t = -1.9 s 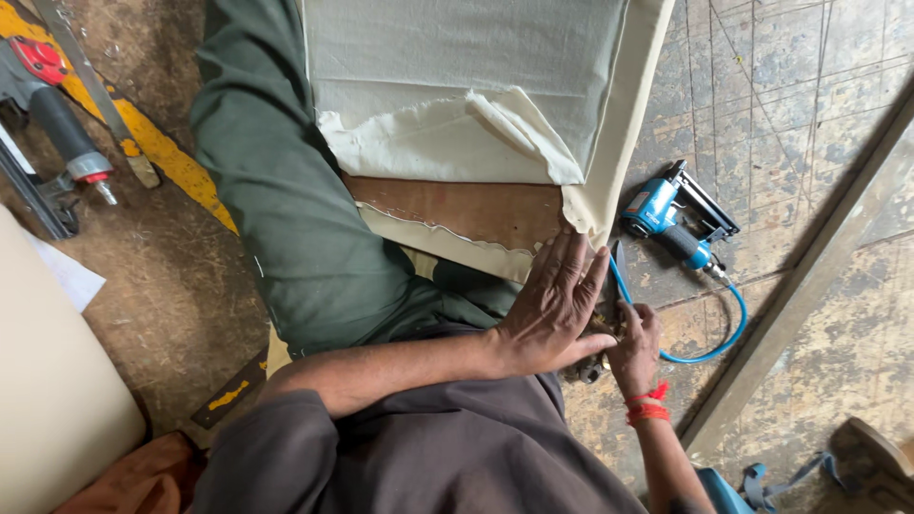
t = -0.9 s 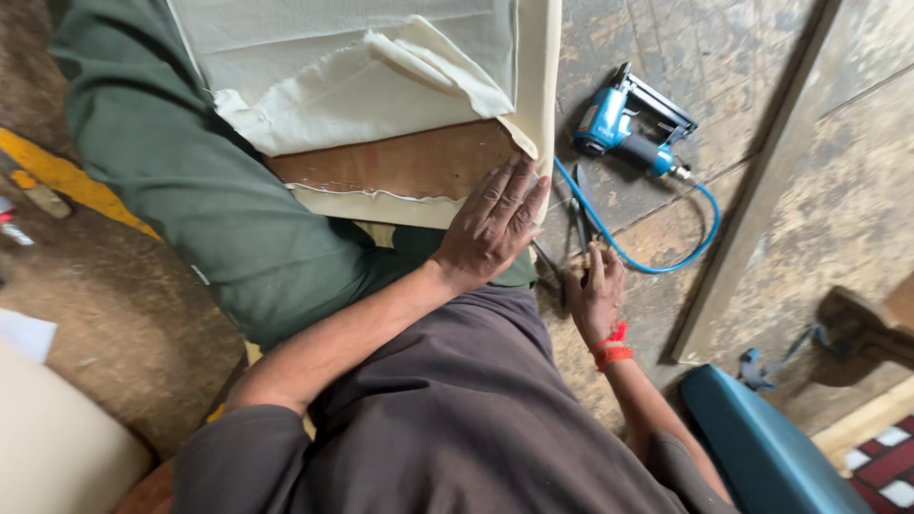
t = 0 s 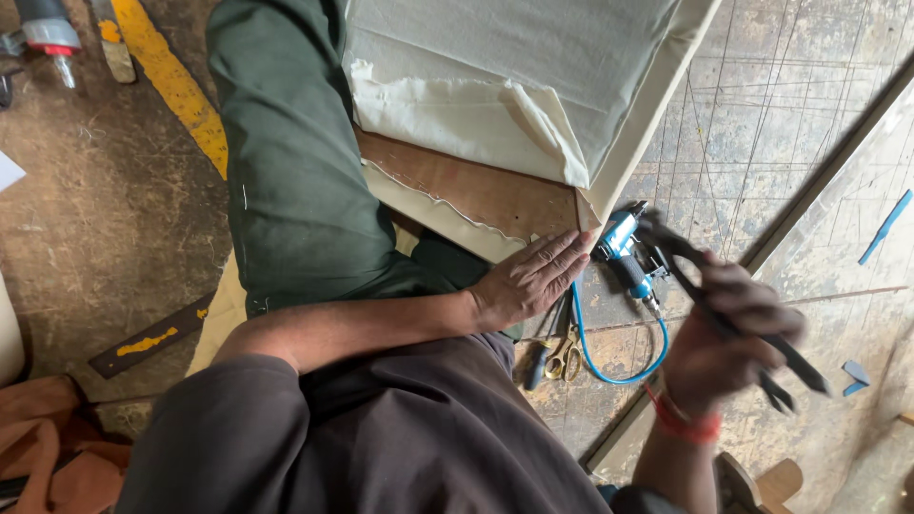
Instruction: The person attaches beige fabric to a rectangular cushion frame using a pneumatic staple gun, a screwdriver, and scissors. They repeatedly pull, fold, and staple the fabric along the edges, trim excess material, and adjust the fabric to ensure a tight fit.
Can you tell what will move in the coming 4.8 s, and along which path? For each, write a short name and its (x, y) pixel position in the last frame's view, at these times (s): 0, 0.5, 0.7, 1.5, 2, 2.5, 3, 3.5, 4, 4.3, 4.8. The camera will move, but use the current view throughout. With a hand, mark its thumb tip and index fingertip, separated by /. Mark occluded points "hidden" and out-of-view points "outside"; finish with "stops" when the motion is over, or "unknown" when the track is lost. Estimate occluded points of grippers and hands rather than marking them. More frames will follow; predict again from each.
beige upholstered cushion frame: (507, 93) (502, 97) (500, 97) (537, 70) (538, 76) (554, 80) (557, 82) (553, 94) (540, 106) stops
blue pneumatic staple gun: (630, 250) (630, 250) (630, 250) (630, 250) (630, 250) (630, 250) (630, 250) (630, 250) (646, 235) (687, 239) (631, 304)
dark metal pincers: (714, 297) (635, 277) (605, 267) (594, 290) (584, 299) (574, 309) (574, 309) (574, 309) hidden hidden hidden
left hand: (561, 283)/(585, 251) (559, 287)/(582, 257) (556, 292)/(574, 266) (594, 257)/(563, 231) (597, 243)/(561, 236) (588, 238)/(553, 230) (567, 232)/(560, 225) (563, 233)/(555, 223) (556, 227)/(540, 225) stops
right hand: (791, 353)/(748, 314) (680, 310)/(640, 285) (617, 288)/(597, 271) (572, 279)/(580, 279) (597, 252)/(594, 232) (611, 244)/(656, 215) (574, 245)/(575, 220) (563, 225)/(565, 212) (619, 264)/(672, 221) (674, 247)/(699, 222) (643, 321)/(642, 279)

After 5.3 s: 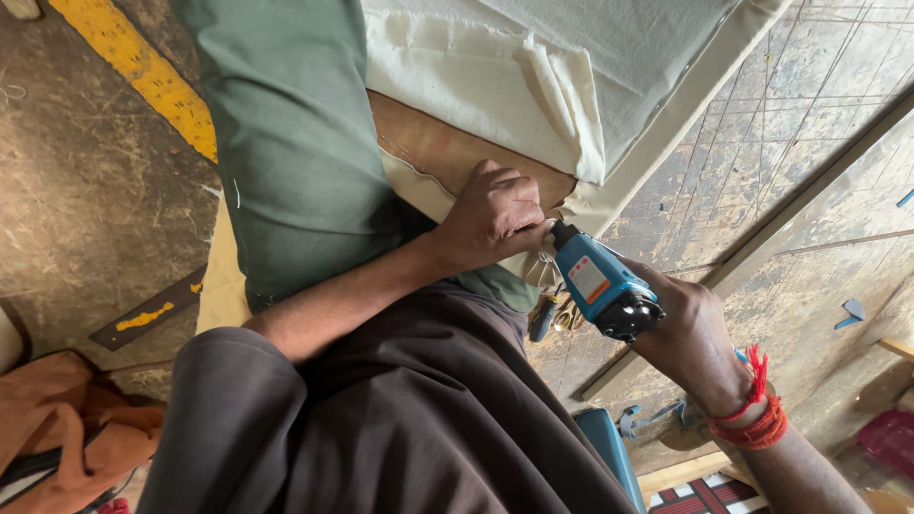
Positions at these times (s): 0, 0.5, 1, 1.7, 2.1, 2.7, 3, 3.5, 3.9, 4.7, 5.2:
beige upholstered cushion frame: (543, 79) (543, 87) (545, 86) (526, 63) (534, 62) (547, 62) (536, 56) (535, 48) (518, 56) (534, 57) (541, 62)
blue pneumatic staple gun: (604, 283) (651, 297) (616, 290) (653, 314) (653, 257) (719, 309) (696, 310) (661, 246) (645, 240) (665, 250) (678, 290)
left hand: (548, 235)/(530, 233) (556, 222)/(531, 219) (550, 235)/(533, 232) (567, 231)/(547, 201) (575, 215)/(536, 213) (566, 226)/(544, 220) (584, 213)/(550, 205) (578, 200)/(547, 205) (573, 192)/(547, 197) (569, 208)/(547, 210) (569, 206)/(546, 202)
right hand: (624, 313)/(621, 258) (643, 331)/(654, 299) (624, 319)/(621, 276) (636, 338)/(651, 295) (638, 275)/(661, 242) (675, 328)/(691, 293) (662, 341)/(678, 309) (654, 281)/(656, 227) (663, 266)/(654, 242) (647, 282)/(641, 238) (634, 306)/(650, 279)

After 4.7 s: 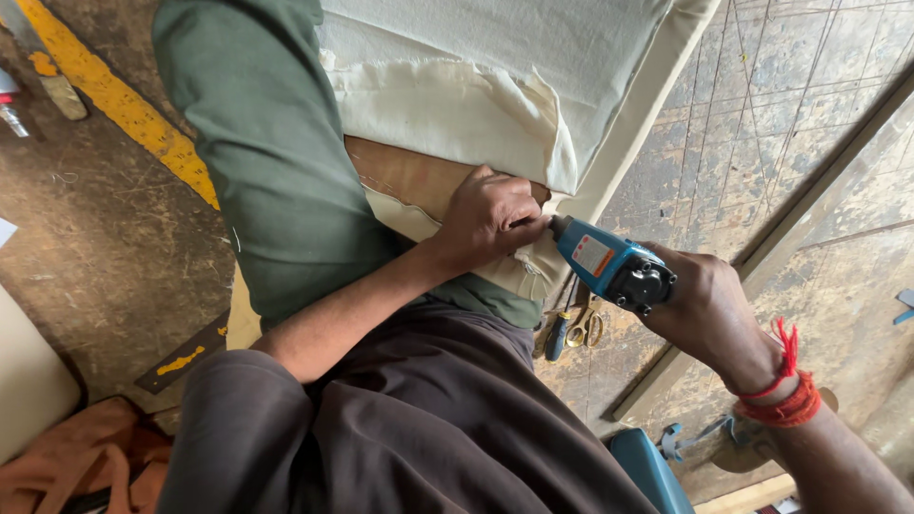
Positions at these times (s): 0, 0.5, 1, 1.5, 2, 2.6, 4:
beige upholstered cushion frame: (493, 93) (501, 98) (498, 97) (499, 98) (556, 119) (578, 84) (568, 81)
blue pneumatic staple gun: (611, 266) (634, 281) (604, 277) (629, 295) (742, 235) (726, 235) (726, 235)
brass-handled scissors: (586, 321) (586, 321) (586, 321) (586, 321) (586, 321) (607, 296) (559, 358)
left hand: (547, 227)/(529, 230) (548, 224)/(528, 223) (545, 229)/(526, 226) (539, 224)/(524, 222) (512, 272)/(557, 254) (553, 288)/(570, 252) (580, 257)/(590, 254)
right hand: (638, 290)/(625, 248) (633, 315)/(646, 286) (623, 301)/(620, 264) (641, 322)/(636, 276) (711, 245)/(735, 222) (597, 339)/(610, 328) (619, 417)/(564, 437)

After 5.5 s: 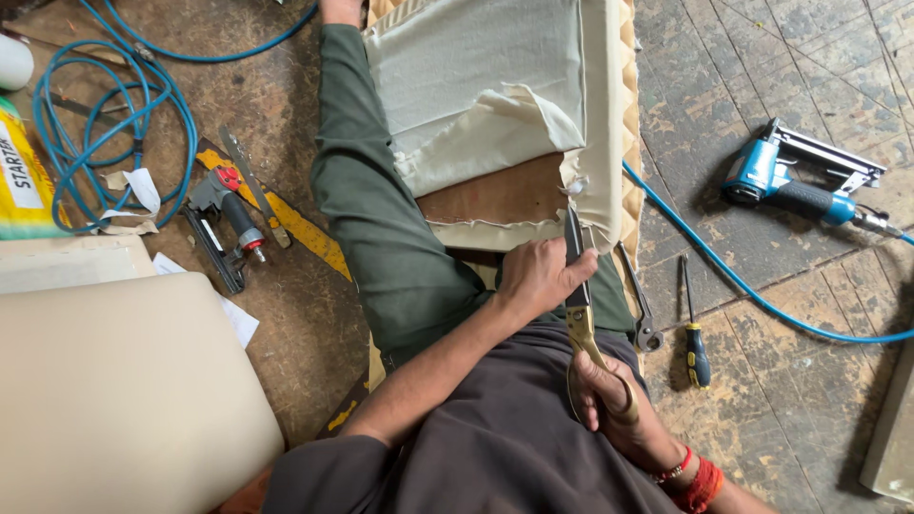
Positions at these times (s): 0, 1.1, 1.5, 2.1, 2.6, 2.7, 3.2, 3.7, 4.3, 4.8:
brass-handled scissors: (580, 317) (573, 291) (576, 278) (591, 282) (625, 266) (636, 251) (685, 276) (657, 307) (666, 300) (662, 292)
strip of beige fabric: (571, 188) (560, 195) (560, 190) (551, 197) (551, 195) (553, 195) (202, 146) (235, 163) (267, 181) (267, 181)
left hand: (599, 257)/(563, 265) (563, 188)/(553, 201) (563, 202)/(551, 212) (551, 200)/(543, 209) (548, 206)/(537, 214) (547, 206)/(536, 217) (197, 187)/(237, 120) (603, 273)/(592, 210) (579, 240)/(579, 225) (570, 231)/(575, 214)
right hand: (582, 352)/(585, 386) (581, 321)/(569, 351) (598, 313)/(574, 339) (608, 312)/(588, 347) (652, 290)/(654, 331) (664, 273)/(677, 319) (683, 316)/(698, 348) (637, 318)/(665, 341) (659, 329)/(666, 324) (646, 295)/(653, 291)

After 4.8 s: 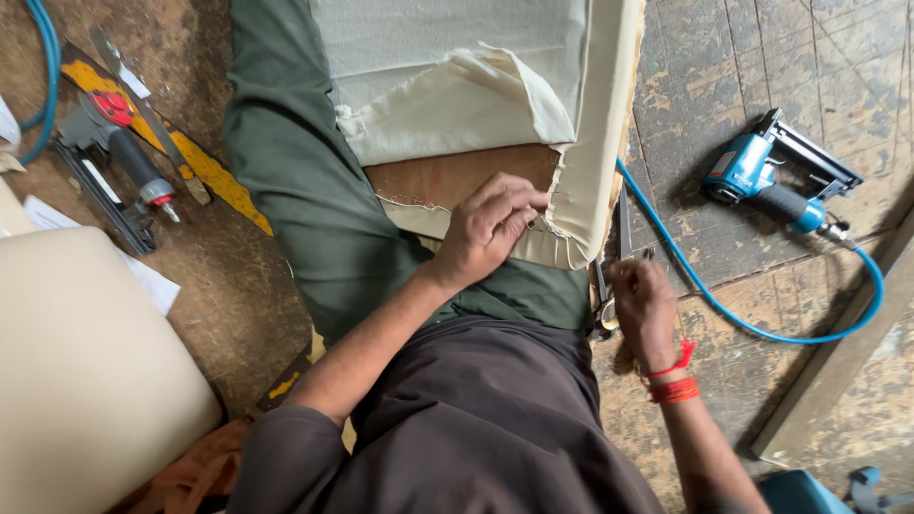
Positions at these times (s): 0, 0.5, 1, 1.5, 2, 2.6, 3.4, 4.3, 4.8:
beige upholstered cushion frame: (471, 86) (471, 86) (471, 86) (471, 86) (471, 86) (471, 86) (471, 86) (471, 86) (468, 66)
brass-handled scissors: (623, 264) (622, 301) (672, 262) (653, 243) (645, 239) (658, 239) (678, 243) (631, 309) (611, 303)
left hand: (541, 218)/(551, 202) (509, 204)/(515, 201) (656, 315)/(659, 223) (655, 255)/(639, 203) (668, 260)/(614, 206) (671, 211)/(622, 203) (695, 222)/(651, 207) (516, 154)/(517, 147) (557, 223)/(533, 213)
right hand: (607, 271)/(616, 267) (610, 312)/(616, 320) (694, 304)/(723, 290) (678, 291)/(728, 278) (688, 288)/(731, 253) (706, 264)/(725, 256) (737, 261)/(757, 265) (631, 345)/(637, 345) (631, 271)/(636, 251)

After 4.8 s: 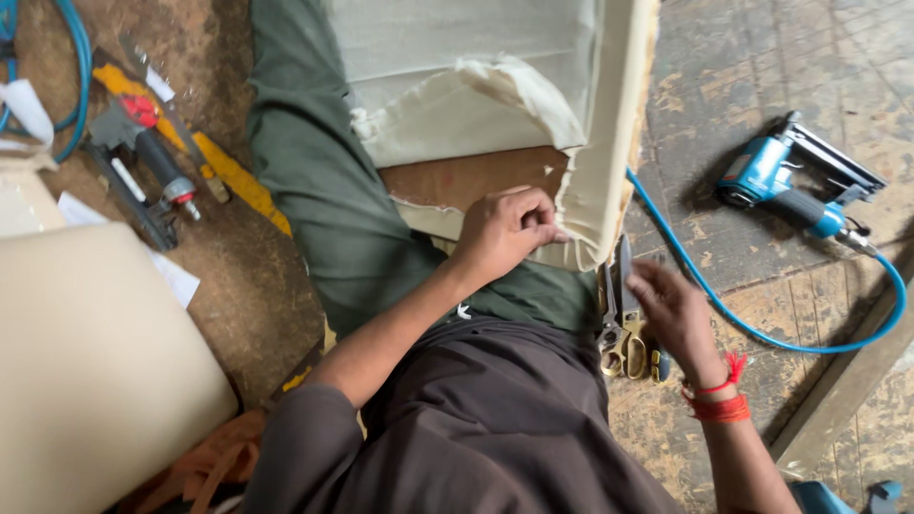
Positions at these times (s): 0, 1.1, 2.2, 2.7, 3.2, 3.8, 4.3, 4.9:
beige upholstered cushion frame: (486, 86) (540, 55) (523, 28) (548, 34) (523, 62) (519, 48) (529, 33) (542, 65)
left hand: (568, 236)/(545, 226) (317, 105)/(334, 95) (297, 146)/(329, 120) (298, 115)/(324, 77) (320, 163)/(332, 113) (322, 185)/(322, 120) (305, 222)/(339, 175) (241, 416)/(199, 319)
right hand: (633, 287)/(637, 268) (624, 178)/(620, 162) (616, 162)/(591, 149) (672, 143)/(643, 131) (650, 133)/(630, 132) (630, 135)/(609, 137) (742, 58)/(715, 96) outside

